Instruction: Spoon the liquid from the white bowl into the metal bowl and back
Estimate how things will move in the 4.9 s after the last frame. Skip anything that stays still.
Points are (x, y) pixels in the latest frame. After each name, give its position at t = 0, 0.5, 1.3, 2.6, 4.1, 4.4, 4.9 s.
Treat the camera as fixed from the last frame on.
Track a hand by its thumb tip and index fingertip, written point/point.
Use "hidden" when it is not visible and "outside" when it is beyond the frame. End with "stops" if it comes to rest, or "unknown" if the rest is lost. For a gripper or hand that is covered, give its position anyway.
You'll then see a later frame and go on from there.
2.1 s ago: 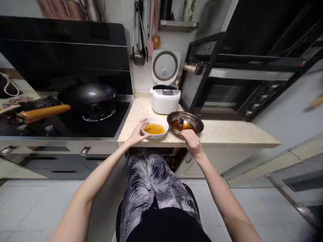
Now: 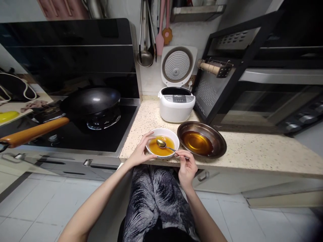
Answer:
metal spoon: (170, 149) (173, 148) (198, 145) (196, 147) (174, 147) (182, 145) (195, 146)
right hand: (182, 155)/(178, 156) (187, 155)/(182, 156) (210, 155)/(206, 154) (206, 162)/(202, 159) (188, 155)/(184, 155) (197, 153)/(193, 154) (206, 155)/(202, 154)

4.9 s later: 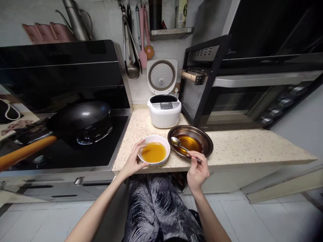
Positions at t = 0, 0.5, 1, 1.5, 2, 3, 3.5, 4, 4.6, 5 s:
metal spoon: (184, 149) (182, 150) (183, 150) (165, 153) (162, 154) (166, 153) (181, 147) (181, 149) (183, 151) (177, 152)
right hand: (194, 157)/(190, 156) (185, 163)/(179, 160) (187, 163)/(181, 159) (173, 163)/(168, 161) (170, 160)/(165, 161) (177, 159)/(173, 160) (192, 155)/(188, 155) (185, 161)/(181, 158) (188, 167)/(177, 162) (185, 166)/(181, 163)

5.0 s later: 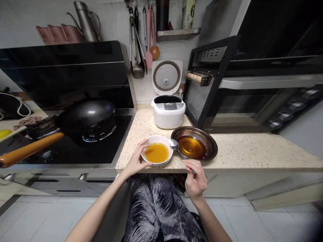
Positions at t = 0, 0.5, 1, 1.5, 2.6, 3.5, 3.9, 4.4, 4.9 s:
metal spoon: (181, 153) (166, 155) (164, 154) (168, 154) (189, 150) (187, 153) (180, 153) (165, 156) (164, 155)
right hand: (188, 167)/(184, 164) (172, 163)/(168, 162) (173, 160)/(170, 161) (179, 161)/(175, 161) (197, 158)/(193, 157) (190, 168)/(183, 163) (188, 165)/(184, 163) (171, 164)/(167, 164) (174, 160)/(170, 161)

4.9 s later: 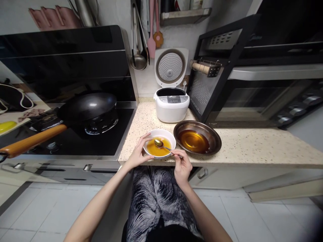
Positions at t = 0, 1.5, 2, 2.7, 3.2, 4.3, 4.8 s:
metal spoon: (167, 149) (192, 145) (187, 146) (189, 144) (169, 148) (175, 146) (190, 143)
right hand: (176, 154)/(173, 155) (198, 155)/(194, 153) (190, 162)/(181, 157) (196, 157)/(192, 154) (175, 155)/(171, 154) (187, 153)/(183, 154) (202, 152)/(198, 151)

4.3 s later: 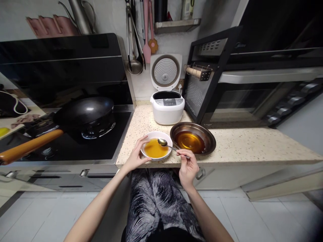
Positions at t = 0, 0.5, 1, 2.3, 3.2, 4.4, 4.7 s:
metal spoon: (172, 147) (185, 144) (187, 147) (171, 150) (164, 150) (187, 144) (187, 143)
right hand: (183, 154)/(179, 155) (197, 152)/(194, 151) (190, 157)/(186, 154) (178, 163)/(173, 160) (173, 155)/(169, 155) (196, 152)/(193, 150) (189, 154)/(186, 151)

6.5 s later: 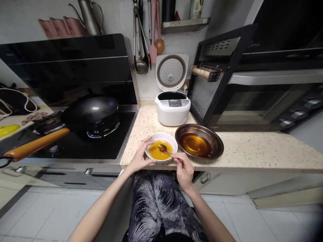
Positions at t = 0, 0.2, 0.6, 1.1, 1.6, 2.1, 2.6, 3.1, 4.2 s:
metal spoon: (169, 153) (168, 152) (171, 151) (178, 149) (191, 147) (195, 150) (192, 151) (193, 151) (170, 153)
right hand: (176, 158)/(173, 159) (179, 157)/(175, 158) (183, 156)/(180, 158) (192, 155)/(189, 156) (206, 155)/(202, 155) (204, 159)/(200, 157) (194, 163)/(187, 160) (195, 165)/(187, 160) (177, 158)/(173, 159)

